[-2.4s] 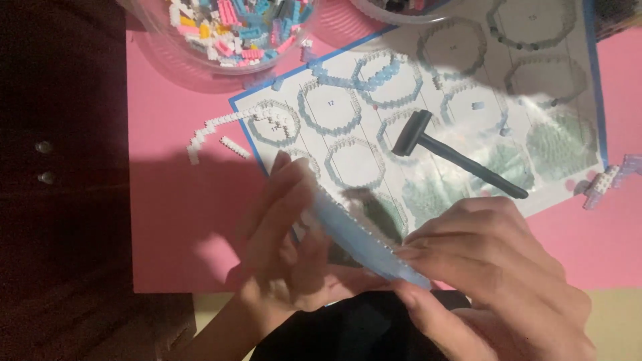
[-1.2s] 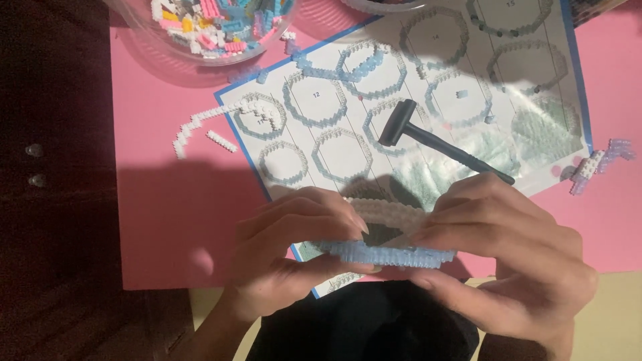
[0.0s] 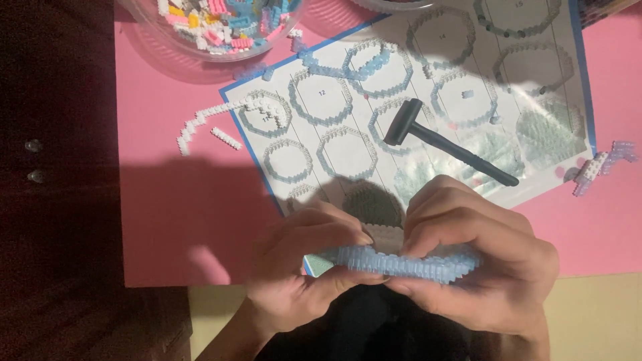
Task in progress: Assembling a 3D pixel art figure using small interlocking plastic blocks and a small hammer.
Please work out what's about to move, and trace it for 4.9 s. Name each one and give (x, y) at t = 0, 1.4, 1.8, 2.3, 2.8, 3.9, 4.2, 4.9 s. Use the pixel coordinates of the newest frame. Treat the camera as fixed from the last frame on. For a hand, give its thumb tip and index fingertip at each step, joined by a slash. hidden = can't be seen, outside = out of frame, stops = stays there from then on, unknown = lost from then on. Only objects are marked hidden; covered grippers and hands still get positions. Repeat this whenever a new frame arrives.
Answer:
blue and white block ring: (393, 251) (382, 257) (383, 257) (388, 257) (388, 256) (384, 255) stops
left hand: (379, 273)/(360, 236) (395, 287)/(372, 244) (394, 289)/(374, 248) (384, 280)/(372, 240) (383, 284)/(374, 248) (380, 277)/(368, 256) (379, 296)/(365, 256) (365, 266)/(363, 257)
right hand: (387, 282)/(403, 250) (406, 285)/(409, 255) (404, 269)/(414, 255) (381, 285)/(397, 259) (384, 293)/(398, 261) (387, 278)/(398, 248) (383, 293)/(395, 267) (367, 287)/(387, 259)

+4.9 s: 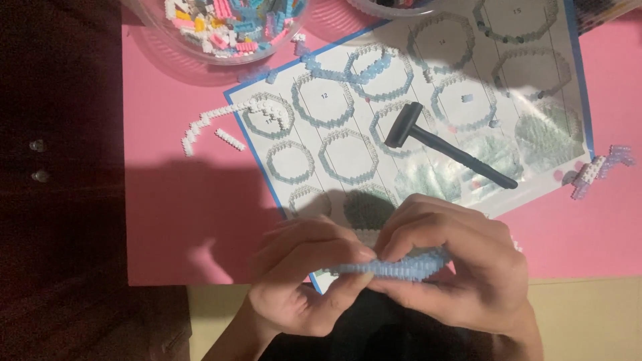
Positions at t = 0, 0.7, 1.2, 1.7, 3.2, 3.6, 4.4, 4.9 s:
blue and white block ring: (383, 259) (384, 261) (374, 253) (371, 262) (357, 256) (360, 261) (364, 252) (380, 265)
left hand: (366, 266)/(364, 256) (369, 277)/(369, 268) (377, 289)/(363, 256) (373, 282)/(363, 265) (391, 355)/(363, 225) (389, 294)/(366, 217) (351, 317)/(344, 236) (400, 309)/(364, 262)
right hand: (368, 286)/(388, 259) (370, 305)/(386, 268) (405, 283)/(409, 247) (416, 278)/(415, 268) (366, 284)/(375, 262) (366, 295)/(380, 262) (388, 290)/(408, 249) (380, 297)/(384, 265)

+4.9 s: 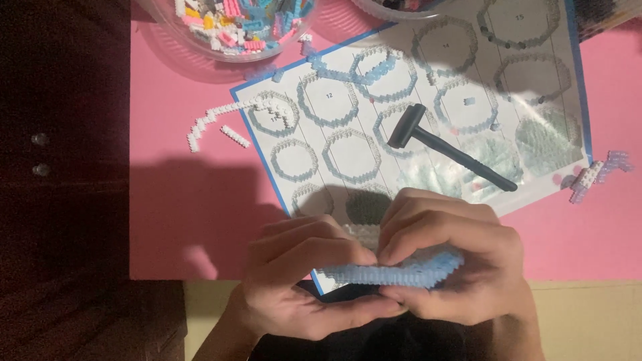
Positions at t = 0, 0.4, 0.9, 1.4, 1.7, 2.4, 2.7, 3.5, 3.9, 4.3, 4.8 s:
blue and white block ring: (383, 263) (388, 265) (390, 264) (392, 257) (395, 253) (388, 251) (385, 245) (346, 179) (341, 184) stops
small black hammer: (445, 148) (445, 148) (445, 148) (445, 148) (445, 148) (445, 148) (445, 148) (445, 148) (443, 153) (461, 216) (408, 214)
left hand: (402, 307)/(368, 260) (401, 303)/(382, 263) (400, 296)/(385, 268) (402, 288)/(394, 264) (402, 273)/(395, 254) (392, 269)/(391, 252) (387, 259)/(385, 249) (340, 219)/(341, 204) (364, 259)/(324, 153) (361, 247)/(301, 140) (363, 242)/(303, 136)
right hand: (383, 294)/(387, 263) (394, 296)/(401, 267) (392, 291)/(402, 267) (412, 279)/(410, 259) (433, 264)/(419, 245) (416, 261)/(411, 249) (414, 258)/(412, 238) (391, 231)/(392, 217) (477, 181)/(482, 160) (532, 226)/(511, 217) (478, 232)/(459, 222)

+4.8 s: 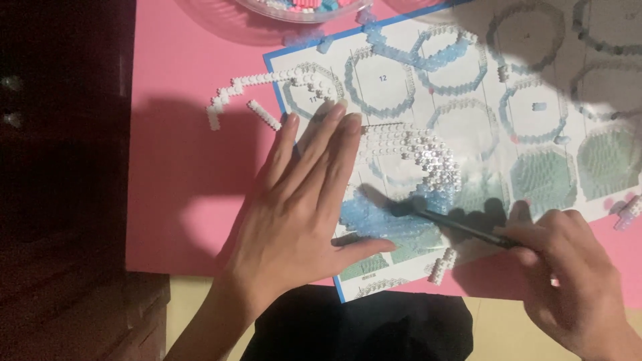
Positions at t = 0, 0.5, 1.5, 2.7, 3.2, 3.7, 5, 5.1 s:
blue and white block ring: (389, 183) (388, 181) (388, 180) (404, 235) (414, 237) (416, 237) (402, 238) (404, 241)
small black hammer: (453, 224) (471, 252) (443, 267) (520, 169) stops
left hand: (400, 249)/(355, 122) (400, 255)/(373, 132) (389, 252)/(371, 132) (403, 283)/(389, 249) (412, 262)/(412, 245) (415, 263)/(413, 242) (418, 269)/(404, 243) (418, 263)/(408, 244)
right hand: (526, 250)/(503, 236) (558, 288)/(533, 268) (501, 303)/(484, 271) (425, 276)/(445, 240) (437, 268)/(446, 235) (401, 269)/(423, 236) (429, 264)/(439, 262) (419, 264)/(442, 265)

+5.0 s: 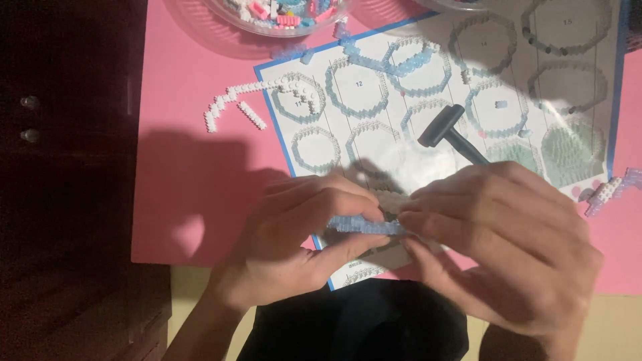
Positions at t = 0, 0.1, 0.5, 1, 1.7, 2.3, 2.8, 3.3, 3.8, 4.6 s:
blue and white block ring: (371, 213) (372, 214) (377, 211) (380, 210) (380, 206) (380, 207) (378, 209) (385, 208) (375, 210) (372, 209)
left hand: (387, 241)/(372, 216) (388, 237)/(376, 216) (374, 221)/(383, 218) (378, 222)/(381, 212) (381, 221)/(385, 200) (390, 233)/(378, 212) (388, 227)/(385, 214) (394, 226)/(390, 214) (385, 229)/(376, 210) (377, 227)/(372, 212)
right hand: (393, 232)/(401, 230) (381, 228)/(400, 228) (381, 239)/(405, 233) (391, 219)/(408, 218) (385, 212)/(416, 204) (402, 228)/(426, 216) (390, 221)/(419, 223) (392, 235)/(424, 227) (377, 230)/(394, 213) (376, 214)/(396, 207)

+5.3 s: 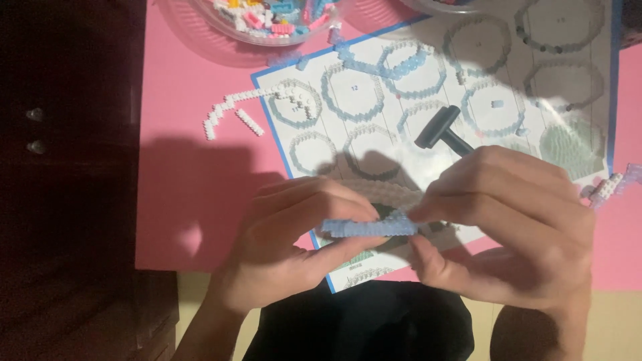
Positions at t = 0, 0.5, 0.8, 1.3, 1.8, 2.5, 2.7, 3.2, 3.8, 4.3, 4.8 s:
blue and white block ring: (369, 213) (373, 213) (372, 212) (369, 208) (366, 205) (365, 208) (368, 212) (375, 217) (385, 216) (386, 227) (383, 227)
left hand: (385, 243)/(370, 220) (384, 232)/(365, 226) (381, 228)/(359, 227) (376, 234)/(357, 221) (371, 229)/(355, 213) (372, 236)/(358, 219) (374, 239)/(357, 221) (384, 241)/(366, 228) (378, 246)/(372, 232) (378, 248)/(377, 233) (379, 251)/(375, 236)
right hand: (399, 236)/(419, 217) (380, 234)/(402, 210) (381, 241)/(401, 209) (381, 231)/(407, 211) (385, 229)/(399, 199) (382, 234)/(397, 207) (398, 234)/(401, 211) (403, 234)/(410, 218) (404, 257)/(415, 222) (406, 245)/(413, 235) (406, 248)/(429, 241)

